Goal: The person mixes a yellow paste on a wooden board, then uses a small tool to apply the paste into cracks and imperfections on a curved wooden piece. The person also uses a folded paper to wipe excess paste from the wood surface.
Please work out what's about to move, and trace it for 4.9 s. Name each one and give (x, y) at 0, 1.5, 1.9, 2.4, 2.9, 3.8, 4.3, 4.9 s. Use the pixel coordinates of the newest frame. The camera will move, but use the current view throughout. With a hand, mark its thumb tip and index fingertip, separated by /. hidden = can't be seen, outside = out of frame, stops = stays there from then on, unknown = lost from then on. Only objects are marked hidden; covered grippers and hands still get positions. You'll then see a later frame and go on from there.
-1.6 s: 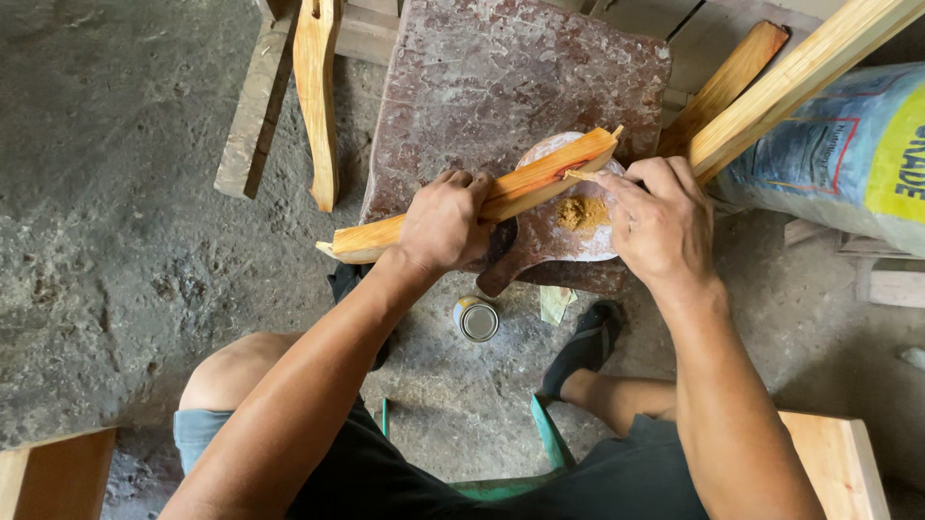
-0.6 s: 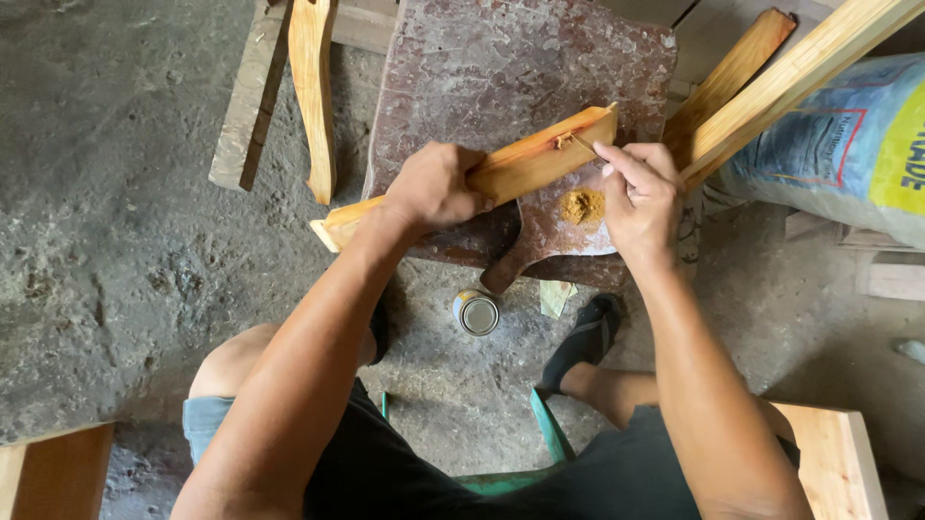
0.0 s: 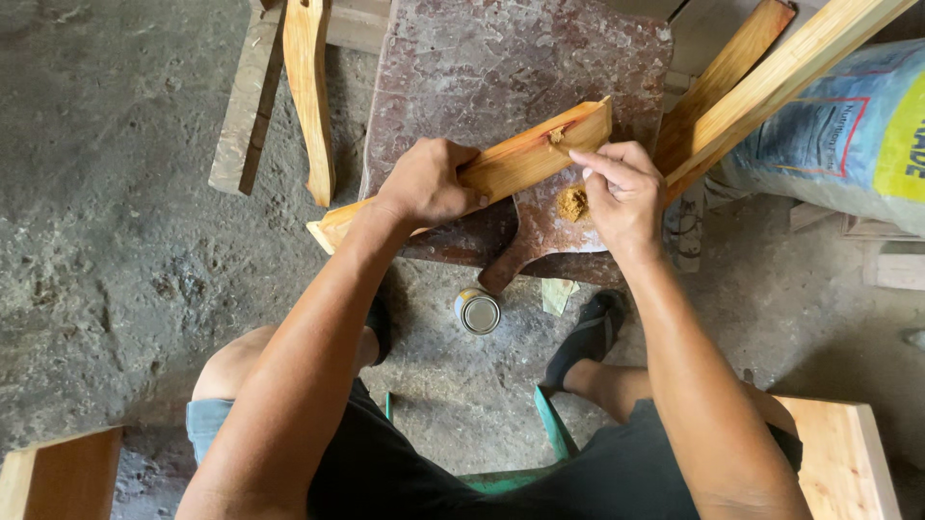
curved wooden rail with end tenons: (468, 176) (468, 177) (466, 175) (466, 174) (475, 197) (474, 193) (474, 191) (468, 182)
small narrow metal putty knife: (584, 160) (589, 159) (591, 151) (589, 154) (606, 165) (593, 172) (605, 147) (589, 156)
right hand: (590, 169)/(576, 150) (583, 166)/(581, 142) (593, 161)/(590, 137) (586, 160)/(584, 138) (628, 186)/(610, 169) (604, 190)/(589, 171) (613, 156)/(601, 135) (593, 167)/(585, 149)

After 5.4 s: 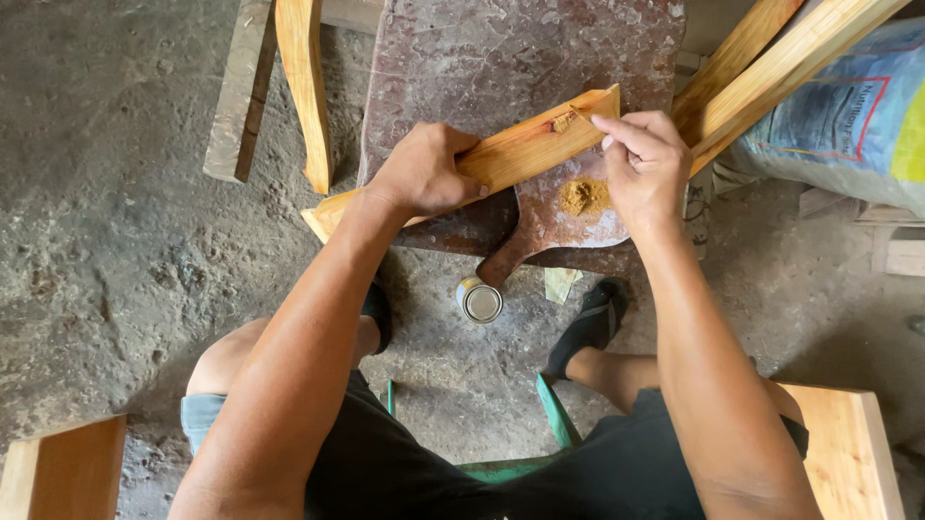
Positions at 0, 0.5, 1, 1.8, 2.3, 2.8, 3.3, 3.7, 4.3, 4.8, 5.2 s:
small narrow metal putty knife: (601, 131) (587, 144) (602, 143) (592, 146) (609, 220) (589, 229) (592, 140) (596, 140) (577, 154) (601, 140) (638, 140)
right hand: (612, 141)/(599, 121) (594, 153)/(580, 139) (595, 146)/(590, 125) (603, 156)/(590, 140) (619, 231)/(603, 212) (596, 246)/(582, 225) (596, 152)/(589, 134) (602, 149)/(597, 126) (576, 163)/(571, 146) (611, 144)/(604, 132) (643, 151)/(633, 135)

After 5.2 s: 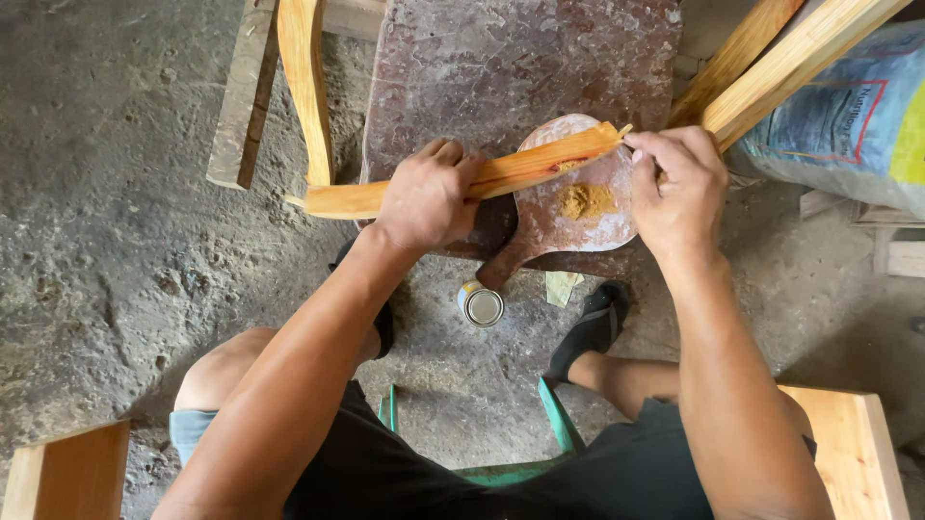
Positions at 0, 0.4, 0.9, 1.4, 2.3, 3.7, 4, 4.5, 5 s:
small narrow metal putty knife: (636, 146) (596, 166) (615, 152) (600, 175) (623, 157) (586, 167) (620, 151) (595, 164) (603, 151)
right hand: (642, 157)/(631, 141) (619, 181)/(597, 162) (626, 167)/(615, 144) (606, 195)/(591, 167) (624, 177)/(618, 150) (586, 169)/(587, 162) (614, 152)/(614, 143) (581, 165)/(579, 147) (595, 159)/(587, 146)

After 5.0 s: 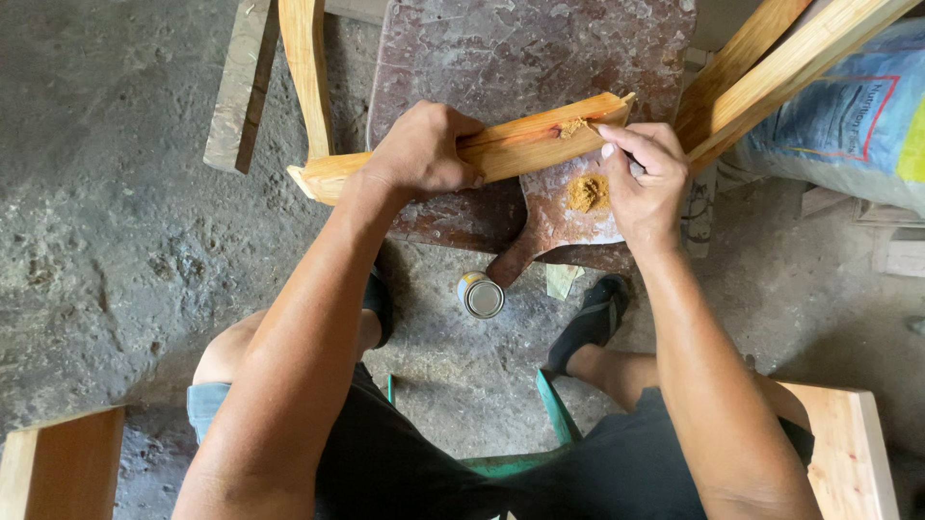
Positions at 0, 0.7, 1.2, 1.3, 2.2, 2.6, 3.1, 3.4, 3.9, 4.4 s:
curved wooden rail with end tenons: (468, 155) (470, 154) (467, 154) (474, 158) (463, 120) (459, 117) (460, 93) stops
small narrow metal putty knife: (613, 142) (587, 160) (630, 165) (630, 166) (637, 179) (631, 172) stops
crumpled pale yellow paper sheet: (561, 279) (561, 279) (561, 279) (561, 279) (561, 279) (561, 279) (561, 279) (561, 279) (534, 288) (727, 459)
left hand: (475, 182)/(480, 142) (476, 179)/(479, 144) (476, 180)/(481, 142) (476, 183)/(488, 144) (459, 132)/(462, 104) (467, 137)/(457, 42) (538, 160)/(520, 159) (500, 200)/(502, 186) (530, 210)/(535, 193) (613, 292)/(599, 214)
right hand: (605, 150)/(598, 135) (587, 162)/(581, 153) (599, 159)/(601, 136) (602, 158)/(604, 124) (645, 186)/(643, 173) (722, 179)/(730, 174) (542, 272)/(563, 267) (545, 277)/(556, 267) (530, 286)/(528, 282) (607, 286)/(601, 252)

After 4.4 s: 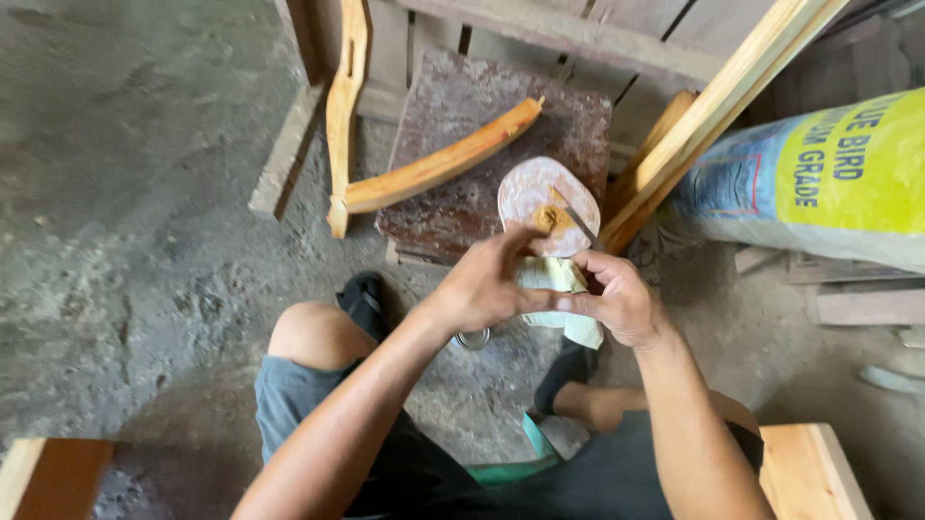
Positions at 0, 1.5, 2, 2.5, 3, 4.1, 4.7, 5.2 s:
curved wooden rail with end tenons: (448, 163) (448, 163) (448, 163) (448, 163) (448, 163) (457, 195) stops
crumpled pale yellow paper sheet: (558, 295) (503, 298) (518, 283) (526, 295) (553, 336) (528, 341) stops
small torn paper scrap: hidden hidden hidden (577, 246) (588, 237) (516, 163) (514, 163) (511, 157)
left hand: (555, 294)/(541, 240) (520, 271)/(521, 273) (522, 286)/(522, 285) (529, 280)/(531, 277) (547, 342)/(531, 320) (467, 216)/(454, 198) stops
right hand: (561, 306)/(555, 280) (529, 271)/(533, 269) (538, 278)/(539, 255) (571, 249)/(573, 240) (591, 233)/(592, 225) (523, 165)/(529, 158) (521, 163)/(528, 160) (519, 155)/(534, 149)

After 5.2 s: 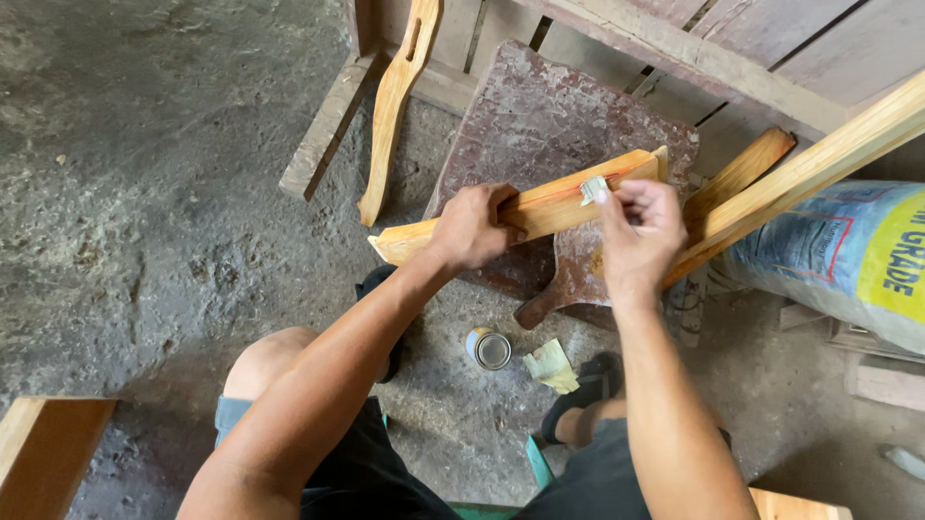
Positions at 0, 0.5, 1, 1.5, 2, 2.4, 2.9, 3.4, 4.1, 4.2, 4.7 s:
curved wooden rail with end tenons: (520, 214) (530, 219) (521, 219) (526, 211) (526, 220) (522, 223) (522, 221) (523, 220) (553, 226) (554, 197) (522, 84)
small torn paper scrap: (594, 189) (597, 216) (592, 222) (596, 225) (582, 232) (576, 238) (581, 236) (584, 232) (629, 239) (623, 192) hidden
left hand: (519, 236)/(512, 211) (510, 235)/(511, 215) (508, 233)/(514, 215) (499, 223)/(519, 199) (536, 250)/(555, 189) (565, 248)/(578, 226) (563, 248)/(585, 222) (573, 255)/(586, 215) (535, 231)/(548, 191) (517, 215)/(517, 185) (526, 125)/(508, 99)
right hand: (604, 189)/(624, 186) (593, 227)/(584, 221) (588, 230)/(594, 219) (586, 245)/(596, 207) (587, 246)/(611, 209) (585, 244)/(604, 213) (585, 246)/(592, 219) (590, 246)/(597, 220) (629, 249)/(641, 220) (655, 241)/(676, 200) (655, 294)/(673, 281)

